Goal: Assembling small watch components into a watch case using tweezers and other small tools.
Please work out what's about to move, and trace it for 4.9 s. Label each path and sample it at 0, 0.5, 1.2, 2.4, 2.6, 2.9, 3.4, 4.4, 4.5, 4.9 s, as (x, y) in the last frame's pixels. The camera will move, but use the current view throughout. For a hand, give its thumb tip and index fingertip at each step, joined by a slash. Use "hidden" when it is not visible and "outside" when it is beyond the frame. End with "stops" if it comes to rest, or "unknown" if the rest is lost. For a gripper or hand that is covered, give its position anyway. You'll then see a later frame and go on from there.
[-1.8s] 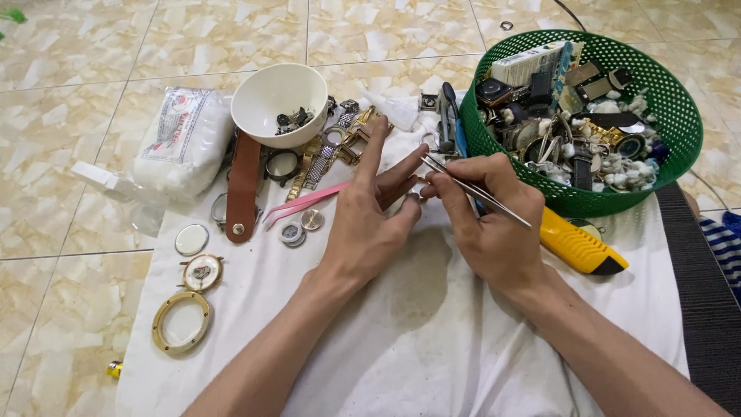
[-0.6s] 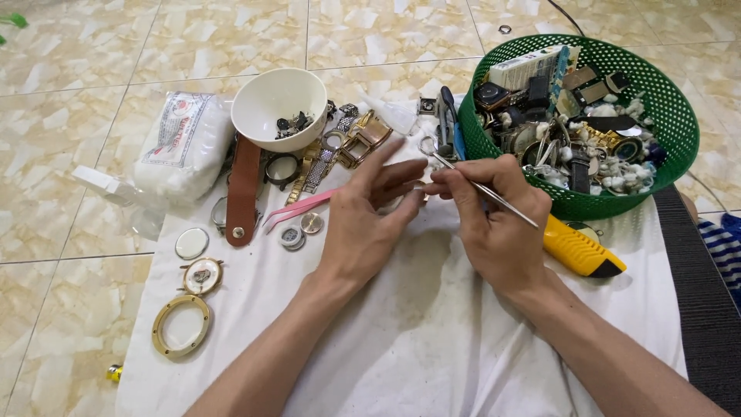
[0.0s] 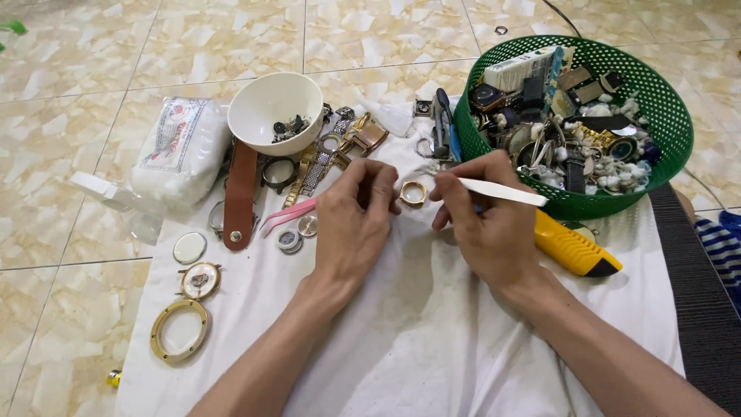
metal tweezers: (489, 189) (523, 199) (591, 216) (587, 155) (587, 149) (587, 152) (599, 155) (566, 158) (564, 156) (580, 151)
pile of watches and parts: (570, 133) (570, 133) (559, 124) (573, 128) (563, 135) (561, 140) (558, 144) (550, 142) (549, 143) (558, 141)
left hand: (396, 168)/(400, 184) (463, 134)/(472, 122) (560, 156)/(555, 155) (538, 170)/(546, 155) (543, 183)/(543, 151) (534, 177)/(541, 152) (573, 176)/(554, 143) (527, 197)/(532, 125) (519, 194)/(533, 127) (519, 164)/(532, 177)
right hand: (441, 174)/(449, 177) (509, 171)/(492, 153) (565, 188)/(560, 175) (583, 148)/(577, 150) (572, 150)/(569, 144) (548, 175)/(559, 149) (573, 167)/(582, 141) (532, 196)/(555, 145) (526, 199)/(551, 146) (571, 171)/(573, 144)

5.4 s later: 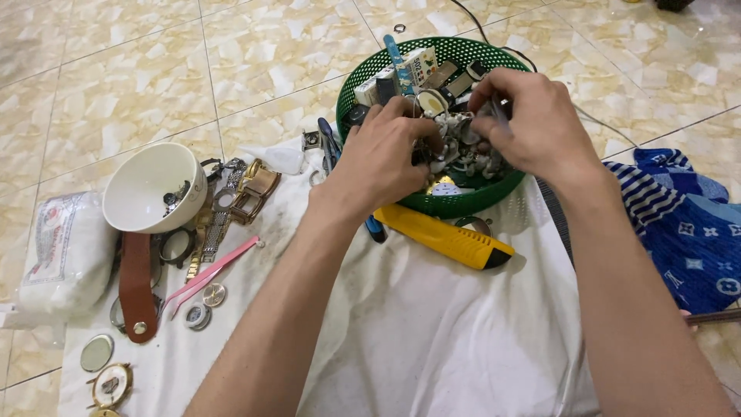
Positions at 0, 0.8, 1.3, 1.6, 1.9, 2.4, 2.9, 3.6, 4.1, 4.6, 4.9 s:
metal tweezers: (499, 114) (508, 108) (438, 137) (461, 127) (462, 117) (469, 117) (489, 105) (492, 109) stops
teal strap watch: (401, 67) (401, 67) (401, 67) (406, 69) (426, 96) (437, 83) (450, 69) (444, 83) stops
pile of watches and parts: (454, 133) (451, 133) (425, 128) (430, 134) (435, 135) (436, 138) (439, 136) (448, 136) stops
left hand: (421, 172)/(430, 156) (421, 149)/(420, 119) (365, 130)/(390, 100) (383, 148)/(405, 113) (403, 151)/(394, 125) (394, 148)/(411, 130) (382, 139)/(394, 128) (408, 127)/(414, 130) (404, 133)/(404, 125) (403, 123)/(402, 123) (406, 131)/(408, 123)
right hand: (485, 128)/(477, 109) (487, 123)/(474, 106) (413, 185)/(431, 117) (453, 152)/(450, 107) (439, 144)/(442, 95) (465, 131)/(454, 92) (493, 118)/(485, 82) (490, 114)/(482, 104) stops

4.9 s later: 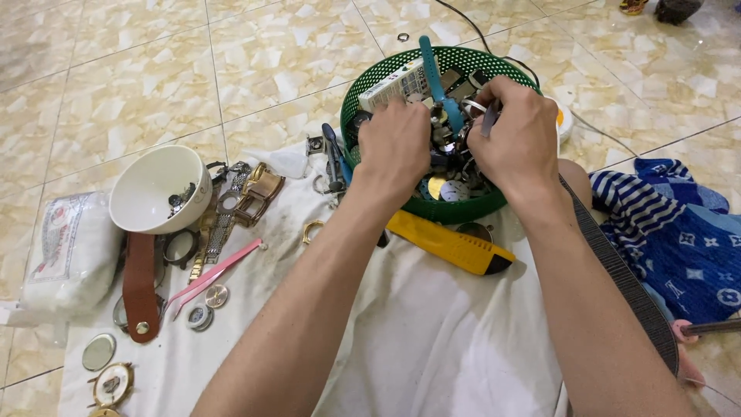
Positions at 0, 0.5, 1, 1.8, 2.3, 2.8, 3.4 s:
metal tweezers: (490, 118) (491, 118) (492, 118) (340, 219) (333, 230) (341, 232) (343, 232)
small gold watch case: (313, 233) (313, 233) (313, 231) (313, 227) (320, 225) (326, 221) (328, 224)
small watch movement: hidden hidden hidden (288, 238) (299, 248) (301, 254) (303, 255)
left hand: (409, 136)/(411, 128) (423, 145)/(416, 135) (432, 143)/(430, 142) (291, 256)/(297, 227) (309, 261)/(306, 239) (312, 266)/(298, 227) (315, 275)/(294, 242)
right hand: (488, 119)/(483, 106) (488, 119)/(483, 105) (489, 116)/(484, 101) (312, 226)/(306, 201) (321, 240)/(302, 224) (325, 234)/(308, 224) (329, 240)/(315, 224)

